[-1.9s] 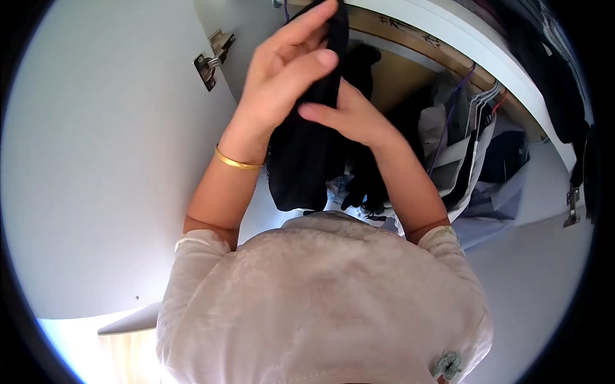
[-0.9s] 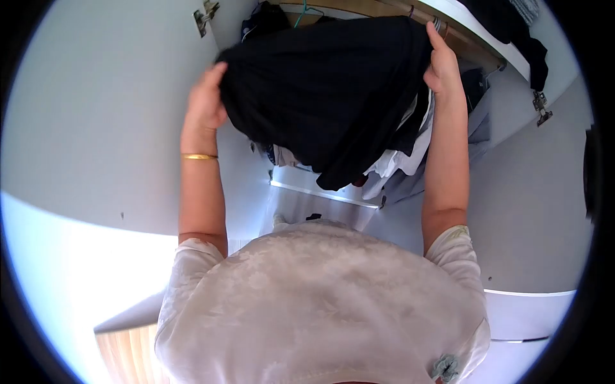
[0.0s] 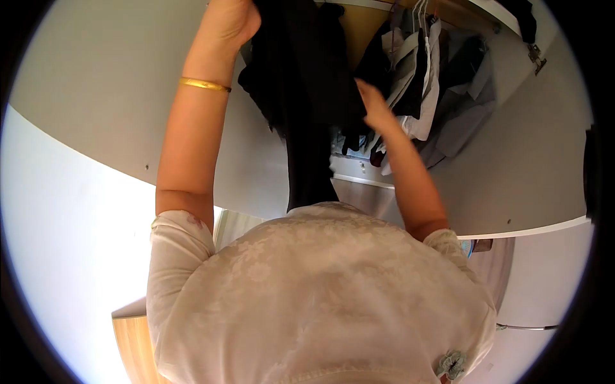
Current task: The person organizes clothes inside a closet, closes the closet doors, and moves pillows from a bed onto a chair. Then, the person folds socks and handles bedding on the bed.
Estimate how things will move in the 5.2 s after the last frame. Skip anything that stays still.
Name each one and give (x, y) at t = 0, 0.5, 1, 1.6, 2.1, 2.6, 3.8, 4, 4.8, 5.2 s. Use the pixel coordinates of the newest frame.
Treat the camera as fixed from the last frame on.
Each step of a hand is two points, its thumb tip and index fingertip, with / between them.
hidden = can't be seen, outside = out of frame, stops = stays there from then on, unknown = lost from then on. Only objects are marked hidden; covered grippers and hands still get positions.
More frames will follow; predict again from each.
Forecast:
black garment: (306, 82) (255, 84) (333, 96) (300, 117) (294, 118) (303, 130) (301, 145) (291, 144) (277, 116) (298, 140)
left hand: outside outside (294, 74)/(312, 74) (296, 61)/(296, 72) (272, 66)/(286, 68) (278, 60)/(299, 61) (285, 97)/(308, 100) (271, 86)/(296, 85) (249, 68)/(272, 59) (249, 98)/(249, 99)
right hand: (343, 86)/(342, 88) (321, 144)/(322, 145) outside (319, 68)/(334, 56) (346, 86)/(342, 88) (299, 140)/(302, 128) (347, 77)/(357, 76) (307, 129)/(311, 117) (285, 137)/(286, 121) (318, 100)/(311, 97)

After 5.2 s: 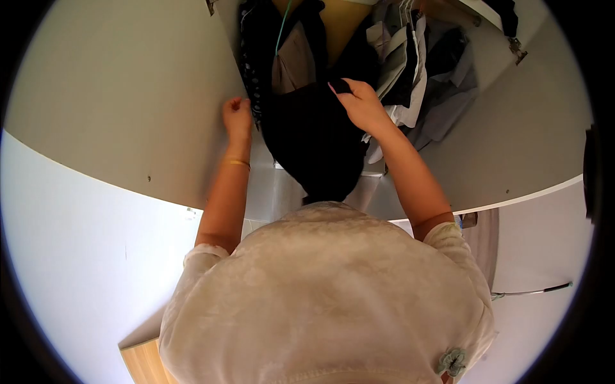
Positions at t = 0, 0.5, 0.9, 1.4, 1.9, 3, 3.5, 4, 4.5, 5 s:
black garment: (315, 134) (325, 126) (295, 138) (301, 133) (311, 127) (339, 118) (349, 116) (368, 110) (351, 57) (332, 19)
teal hanger: (283, 27) (283, 27) (283, 27) (283, 27) (283, 27) (283, 27) (283, 27) (283, 27) (286, 11) (289, 9)
left hand: (248, 95)/(248, 96) (324, 110)/(324, 97) (291, 70)/(295, 64) (233, 70)/(234, 66) (243, 76)/(251, 73) (307, 58)/(314, 60) (347, 89)/(347, 72) (317, 85)/(312, 75) (288, 49)/(279, 48) (284, 52)/(287, 55)
right hand: (335, 93)/(325, 90) (323, 85)/(324, 88) (319, 125)/(309, 119) (337, 129)/(345, 121) (363, 92)/(366, 82) (322, 46)/(312, 54) (337, 133)/(347, 98) (375, 78)/(368, 74) (356, 25)/(356, 27) (324, 1)/outside

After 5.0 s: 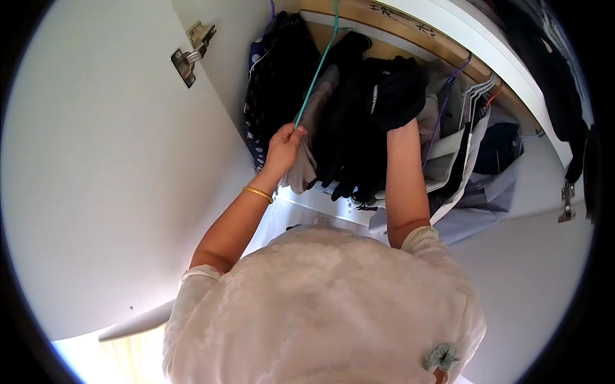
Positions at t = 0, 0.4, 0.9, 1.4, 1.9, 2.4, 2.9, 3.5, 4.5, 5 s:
black garment: (375, 110) (347, 157) (321, 161) (348, 121) (404, 92) (384, 66) (336, 48) (352, 68) (350, 77) (350, 104)
teal hanger: (319, 69) (318, 70) (322, 66) (320, 75) (326, 81) (311, 76) (315, 79) (305, 74) (312, 67) (302, 87)
taupe garment: (312, 130) (312, 130) (312, 130) (327, 96) (330, 125) (321, 134) (326, 134) (312, 138) (309, 139) (303, 137)
left hand: (300, 128)/(303, 130) (302, 128)/(302, 135) (308, 127)/(318, 130) (316, 95)/(323, 97) (330, 118)/(323, 101) (311, 125)/(313, 120) (315, 128)/(318, 122) (300, 116)/(301, 111) (290, 132)/(290, 123) (293, 195)/(289, 195)
right hand: (371, 77)/(376, 69) (325, 143)/(321, 142) (327, 130)/(319, 134) (360, 88)/(353, 90) (403, 64)/(403, 62) (373, 46)/(373, 42) (322, 44)/(321, 42) (316, 118)/(320, 119) (338, 118)/(347, 109) (372, 206)/(390, 198)

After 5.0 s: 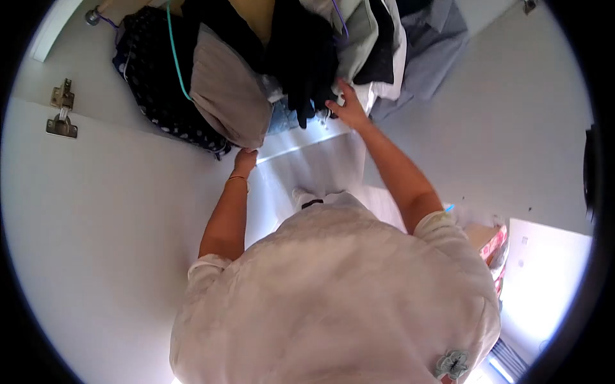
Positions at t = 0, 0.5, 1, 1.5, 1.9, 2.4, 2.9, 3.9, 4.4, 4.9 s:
white closet door with black handle: (86, 245) (86, 245) (118, 211) (146, 211) (231, 89) (261, 60) (249, 54) (283, 119) (358, 157) hidden
white closet door with black handle: (495, 139) (495, 139) (468, 169) (418, 124) (369, 52) (363, 33) (354, 32) (348, 19) (364, 36) (364, 36)
left hand: (255, 150)/(253, 152) (266, 229)/(269, 232) (242, 276)/(238, 274) (319, 236)/(305, 227) (335, 169)/(322, 169) (348, 144)/(339, 133) (348, 119)/(347, 103) (343, 156)/(340, 138) (378, 229)/(375, 214) (433, 273)/(435, 261)
right hand: (327, 105)/(339, 86) (397, 206)/(393, 202) (498, 227)/(511, 208) (439, 190)/(448, 183) (401, 152)/(408, 144) (416, 168)/(414, 162) (419, 168)/(413, 161) (366, 101)/(355, 96) (398, 281)/(396, 281) (358, 310)/(356, 310)

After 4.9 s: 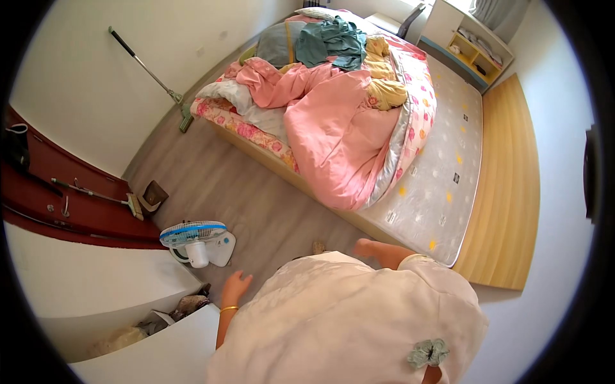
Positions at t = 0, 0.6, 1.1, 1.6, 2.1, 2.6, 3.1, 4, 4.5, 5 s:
teal sheet: (332, 43) (332, 43) (332, 43) (327, 38) (324, 40) (309, 37) (301, 32) (341, 44) stops
left hand: (250, 278)/(241, 273) (222, 194)/(217, 193) (200, 144)/(197, 145) (198, 144)/(194, 150) (192, 134)/(189, 140) (162, 136)/(162, 142) (137, 96)/(138, 100) (191, 24)/(191, 27) (221, 3)/(221, 5) outside
right hand: (355, 254)/(356, 251) (319, 183)/(323, 186) (310, 109)/(312, 113) (338, 50)/(359, 52) (313, 59)/(317, 63) (267, 67)/(272, 72) (240, 55)/(242, 60) (268, 33)/(266, 44) (267, 35)/(265, 39) (269, 39)/(269, 40)

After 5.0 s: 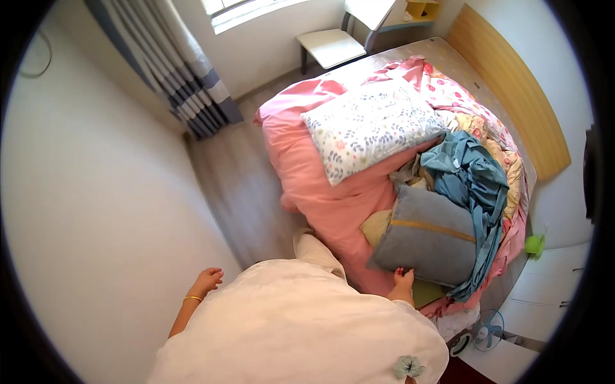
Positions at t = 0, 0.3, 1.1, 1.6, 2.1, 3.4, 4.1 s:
gray pillow with yellow stripe: (428, 235) (431, 217) (386, 137) (350, 101) (335, 55) (345, 58) (345, 58)
left hand: (223, 273)/(221, 271) (226, 193)/(227, 195) (257, 54)/(260, 67) (282, 22)/(291, 31) (271, 28)/(278, 32) (291, 61)/(291, 66) (287, 53)/(286, 58)
right hand: (413, 267)/(406, 266) (426, 236)/(421, 237) (397, 83)/(389, 90) outside/(336, 1) outside (362, 129)/(370, 148) (333, 106)/(349, 113)

